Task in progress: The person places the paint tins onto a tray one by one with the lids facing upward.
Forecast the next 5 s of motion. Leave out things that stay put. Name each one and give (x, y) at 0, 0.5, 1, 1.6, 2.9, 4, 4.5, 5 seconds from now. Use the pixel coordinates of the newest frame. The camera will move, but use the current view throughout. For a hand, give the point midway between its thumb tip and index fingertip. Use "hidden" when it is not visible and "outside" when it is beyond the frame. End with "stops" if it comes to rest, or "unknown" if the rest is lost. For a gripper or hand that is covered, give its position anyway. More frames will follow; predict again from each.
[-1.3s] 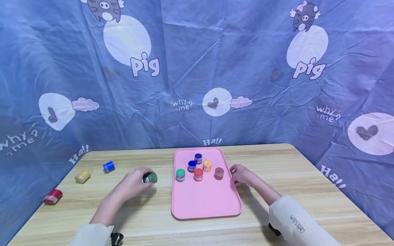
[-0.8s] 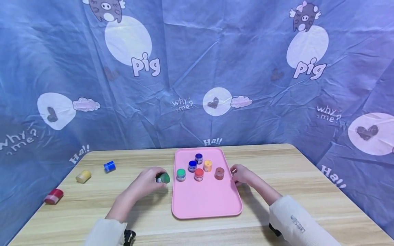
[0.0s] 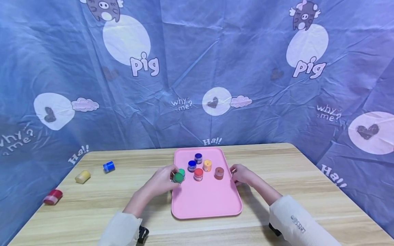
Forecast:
dark green paint tin: (177, 178) (179, 183) (178, 186) stops
left hand: (182, 182) (186, 186) (184, 188) (184, 187) (146, 166) (114, 167) (112, 167) (113, 170)

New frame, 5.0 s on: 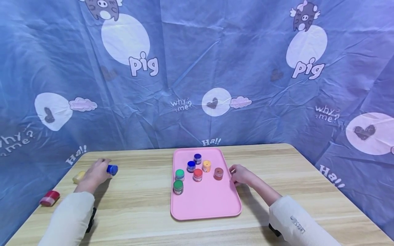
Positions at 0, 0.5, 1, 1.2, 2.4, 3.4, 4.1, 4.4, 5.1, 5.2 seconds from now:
bright blue paint tin: (112, 169) (112, 170) (114, 170) (116, 170) (142, 168) (161, 171) (178, 172) (184, 173) (194, 178) (194, 180)
left hand: (112, 171) (115, 173) (115, 174) (117, 174) (145, 171) (165, 172) (185, 175) (191, 175) (201, 181) (201, 182)

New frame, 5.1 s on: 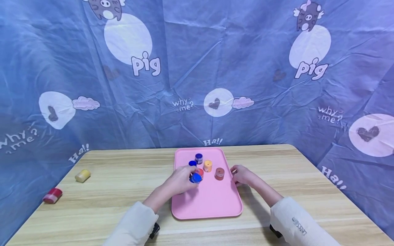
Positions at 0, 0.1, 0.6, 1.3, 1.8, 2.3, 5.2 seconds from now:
bright blue paint tin: (195, 178) (195, 180) (195, 185) stops
left hand: (202, 181) (203, 182) (202, 188) (201, 190) (201, 190) (179, 166) unknown

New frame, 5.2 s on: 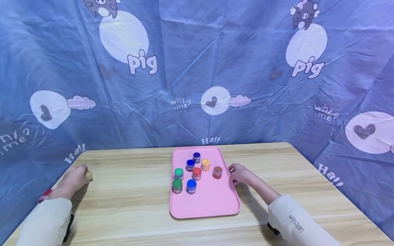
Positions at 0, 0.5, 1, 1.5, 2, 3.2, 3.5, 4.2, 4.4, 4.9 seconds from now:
yellow paint tin: hidden (94, 173) (110, 167) (130, 165) (150, 167) (188, 169) (198, 172) (207, 181) (207, 183) (208, 185)

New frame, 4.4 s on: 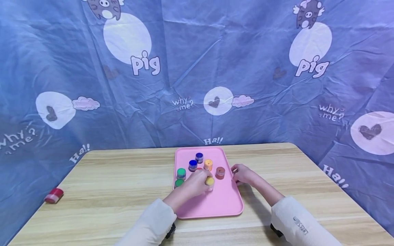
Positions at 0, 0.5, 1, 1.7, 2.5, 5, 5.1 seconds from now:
left hand: (216, 185) (215, 187) (215, 187) (201, 172) (132, 164) unknown

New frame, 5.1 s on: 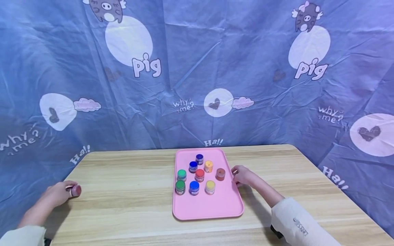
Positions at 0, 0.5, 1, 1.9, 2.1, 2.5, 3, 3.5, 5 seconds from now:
dark red paint tin: hidden hidden (80, 189) (114, 176) (123, 174) (134, 172) (148, 170) (165, 171) (209, 176)

